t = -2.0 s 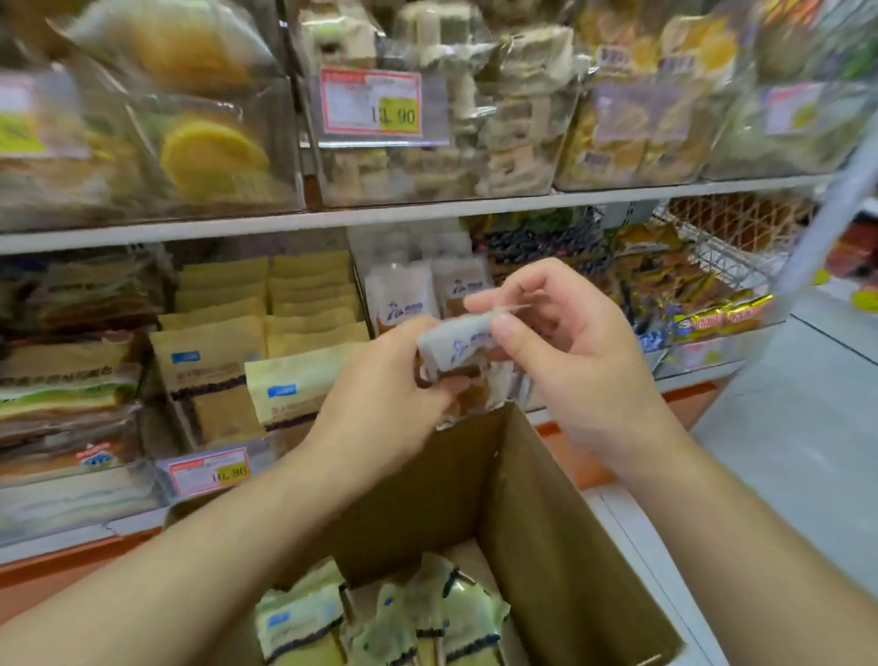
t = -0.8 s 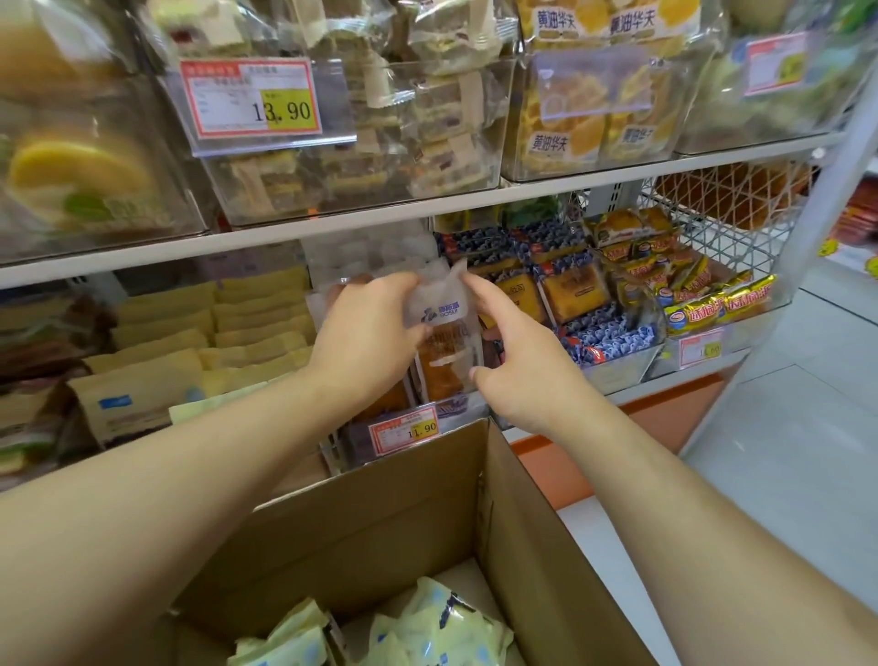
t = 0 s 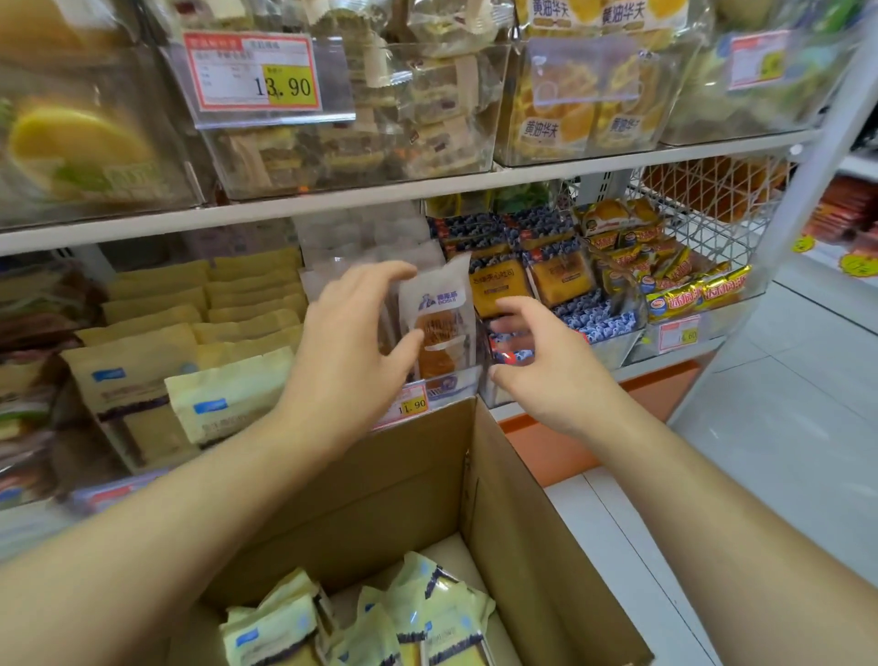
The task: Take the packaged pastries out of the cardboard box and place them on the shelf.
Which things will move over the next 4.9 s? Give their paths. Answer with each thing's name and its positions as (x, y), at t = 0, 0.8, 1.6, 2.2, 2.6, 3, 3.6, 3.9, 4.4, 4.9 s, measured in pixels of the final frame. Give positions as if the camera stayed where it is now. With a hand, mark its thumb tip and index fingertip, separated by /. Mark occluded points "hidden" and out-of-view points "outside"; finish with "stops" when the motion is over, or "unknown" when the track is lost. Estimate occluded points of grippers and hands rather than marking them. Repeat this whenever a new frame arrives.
pastry in white translucent packet: (439, 327) (439, 327) (439, 327) (439, 327) (439, 327) (455, 311) (445, 324) (442, 322) (441, 318) (439, 325)
pastry in white translucent packet: hidden outside (438, 577) (396, 385) (375, 333) (351, 334) (355, 329) stops
left hand: (423, 330)/(413, 264) outside (424, 526)/(429, 540) (337, 332)/(376, 334) (339, 348)/(345, 315) (326, 321)/(336, 300) (347, 330)/(329, 300) (353, 321)/(338, 282) (356, 318)/(337, 296) (361, 332)/(323, 335)
right hand: (495, 369)/(495, 300) (498, 485)/(495, 459) (507, 438)/(510, 413) (406, 415)/(400, 364) (375, 357)/(371, 320) (404, 338)/(425, 289) (425, 333)/(441, 290) (416, 338)/(435, 288) (432, 332)/(443, 298) (421, 335)/(443, 293)

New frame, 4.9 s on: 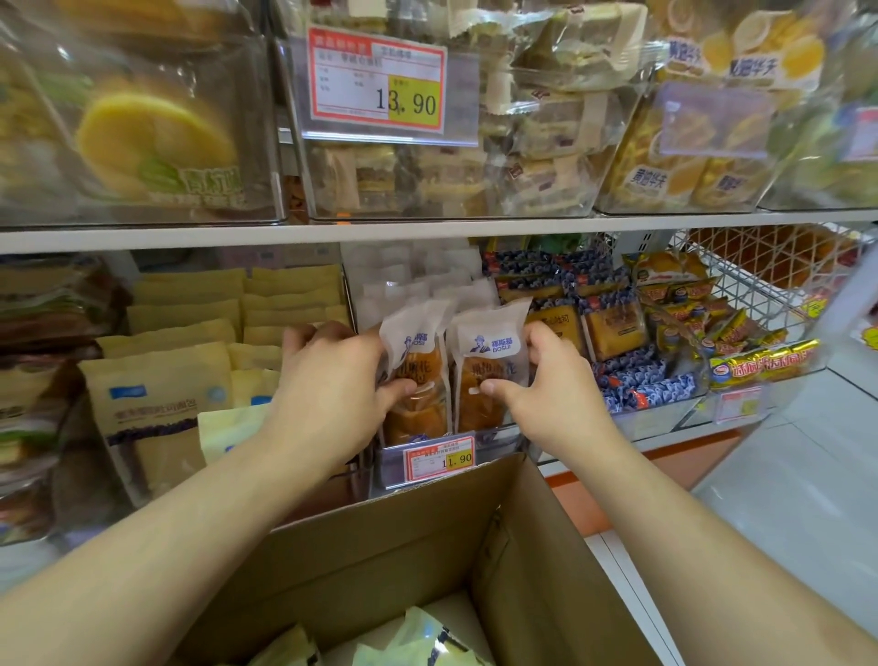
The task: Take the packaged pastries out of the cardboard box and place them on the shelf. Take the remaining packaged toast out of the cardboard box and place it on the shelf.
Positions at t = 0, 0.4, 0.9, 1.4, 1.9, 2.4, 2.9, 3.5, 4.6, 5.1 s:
bunch of yellow toast packets: (285, 650) (285, 650) (285, 650) (285, 650) (285, 650) (285, 650) (285, 650) (285, 650) outside outside
left hand: (417, 376)/(378, 375) (420, 374)/(405, 324) (426, 384)/(416, 334) (376, 307)/(370, 305) (435, 329)/(405, 298) (415, 356)/(406, 307) (414, 356)/(391, 298) (352, 390)/(336, 302) outside/(180, 628) outside/(173, 642)
right hand: (475, 381)/(503, 338) (482, 366)/(508, 313) (434, 347)/(441, 309) (440, 349)/(447, 315) (438, 355)/(446, 316) (487, 368)/(498, 284) (493, 365)/(511, 310) (498, 387)/(517, 340) outside outside

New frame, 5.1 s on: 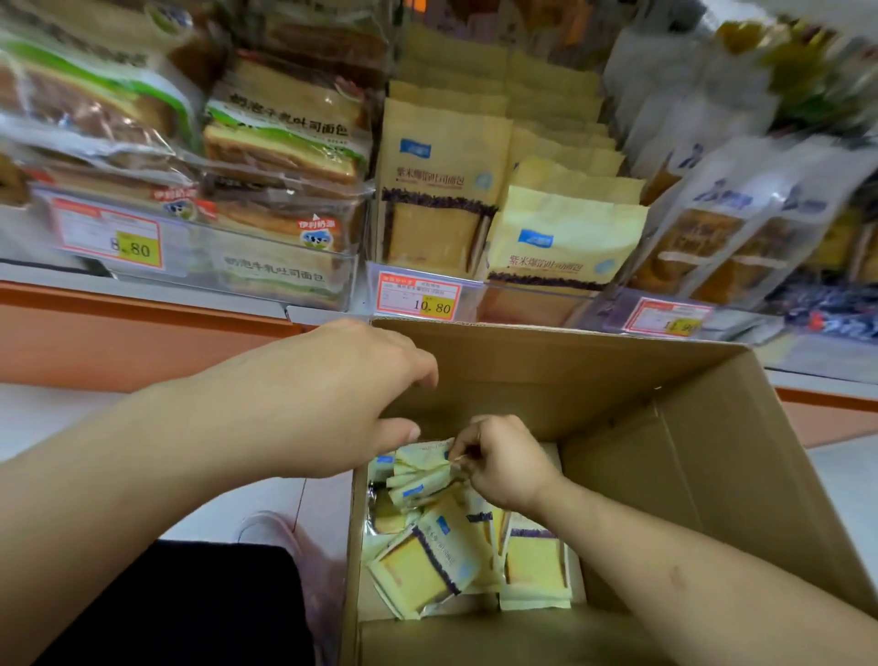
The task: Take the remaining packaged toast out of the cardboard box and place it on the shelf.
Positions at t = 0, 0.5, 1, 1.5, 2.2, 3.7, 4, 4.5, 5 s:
bunch of yellow toast packets: (417, 481) (506, 403) (498, 272) (472, 156) (453, 187) (458, 170) (452, 186) (449, 206) (444, 205)
left hand: (433, 425)/(450, 375) (541, 487)/(548, 295) (546, 281)/(526, 168) (489, 157)/(488, 68) (446, 200)/(450, 117) (460, 129)/(451, 60) (439, 131)/(446, 86) (428, 164)/(427, 164) (439, 136)/(443, 97)
right hand: (466, 459)/(455, 466) (583, 343)/(583, 339) (604, 172)/(599, 167) (572, 101)/(572, 87) (527, 133)/(519, 127) (479, 164)/(493, 137) (480, 157)/(491, 139) (467, 180)/(477, 161) (487, 150)/(496, 115)

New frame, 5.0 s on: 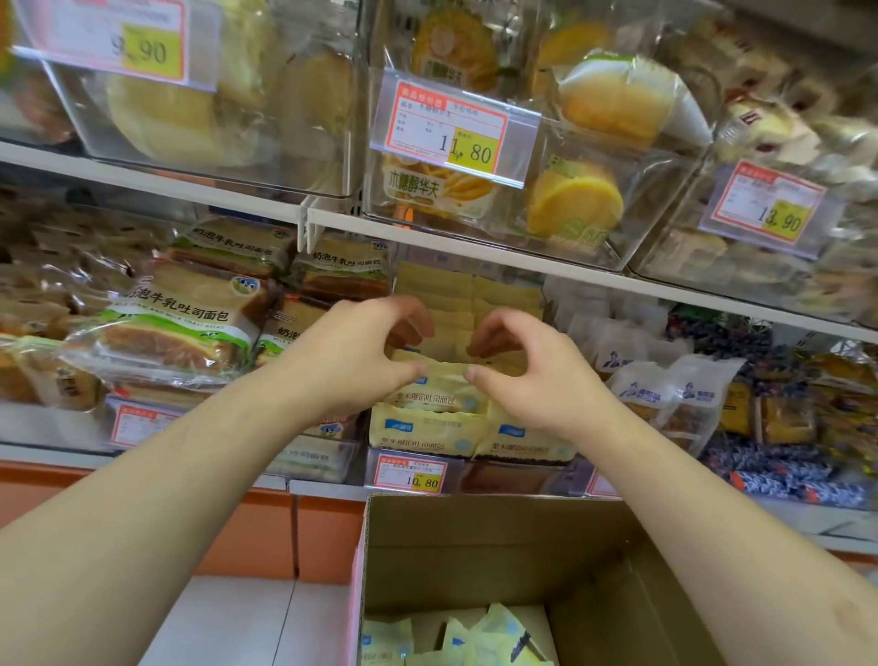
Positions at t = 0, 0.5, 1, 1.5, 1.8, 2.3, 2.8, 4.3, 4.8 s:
left hand: (431, 362)/(433, 335) (400, 403)/(402, 398) (411, 404)/(397, 401) (404, 398)/(406, 391) (417, 399)/(417, 370) (420, 375)/(419, 336) (449, 359)/(443, 340) (452, 621)/(450, 585) (523, 634)/(522, 574)
right hand: (465, 369)/(470, 345) (455, 419)/(456, 406) (448, 415)/(453, 397) (444, 419)/(451, 397) (452, 407)/(459, 378) (508, 420)/(521, 357) (551, 516)/(552, 459) outside (547, 553)/(522, 479)

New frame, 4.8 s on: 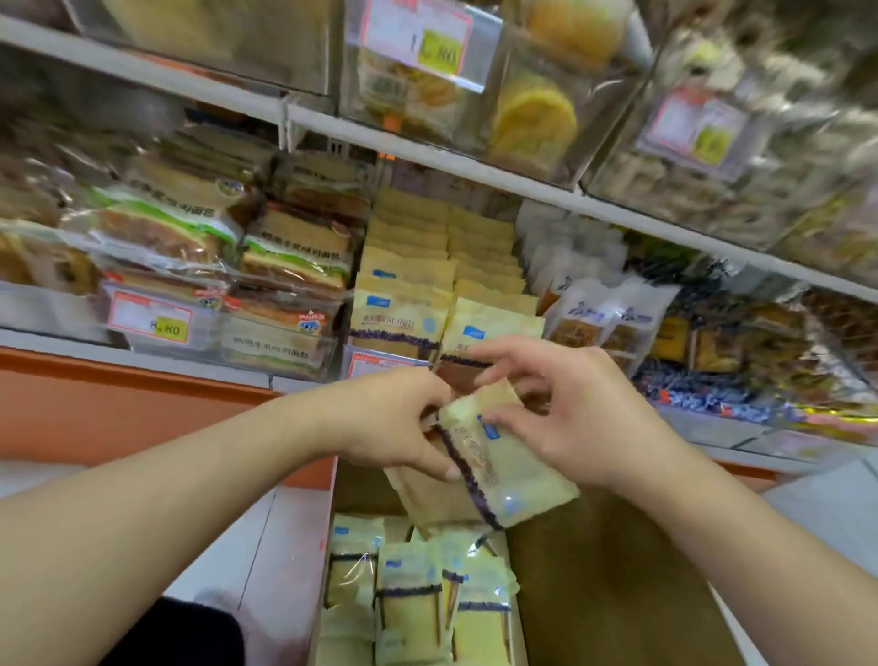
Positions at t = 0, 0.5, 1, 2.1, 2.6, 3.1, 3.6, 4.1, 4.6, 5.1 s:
bunch of yellow toast packets: (483, 467) (441, 375) (414, 256) (409, 304) (404, 311) (410, 314) (409, 302) (411, 314) (409, 315) (426, 317)
left hand: (462, 475)/(467, 439) (449, 389)/(454, 361) (400, 298)/(403, 255) (381, 326)/(387, 275) (380, 310)/(399, 282) (399, 302)/(402, 284) (396, 293)/(395, 241) (403, 304)/(399, 262) (399, 307)/(392, 265) (428, 290)/(422, 237)
right hand: (485, 413)/(469, 356) (469, 303)/(469, 302) (443, 296)/(451, 259) (435, 321)/(452, 296) (419, 313)/(430, 290) (434, 288)/(434, 284) (443, 249)/(440, 256) (427, 309)/(432, 280) (425, 312)/(433, 281) (448, 303)/(483, 255)

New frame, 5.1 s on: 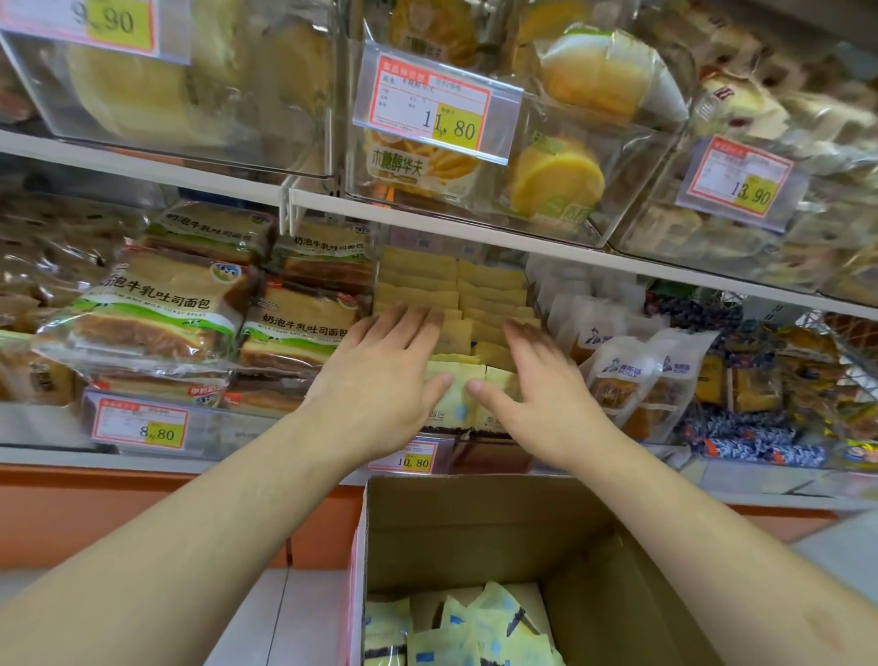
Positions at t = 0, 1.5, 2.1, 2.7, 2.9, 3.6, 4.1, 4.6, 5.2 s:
bunch of yellow toast packets: (450, 394) (422, 397) stops
yellow toast packet: (442, 650) (442, 650) outside (630, 650) (640, 594) (451, 320) (432, 284) (437, 279) (424, 286)
left hand: (451, 366)/(437, 305) (472, 593)/(463, 552) (458, 595)/(434, 569) (545, 549)/(512, 486) (520, 564)/(527, 499) (438, 352)/(403, 288) (418, 289)/(409, 245) (440, 300)/(441, 275) (501, 568)/(500, 513)
right hand: (471, 375)/(503, 316) (482, 652)/(458, 617) (468, 661)/(469, 662) (570, 491)/(572, 498) (595, 412)/(603, 428) (460, 394)/(478, 317) (444, 310)/(444, 272) (470, 312)/(478, 270) (521, 590)/(511, 540)

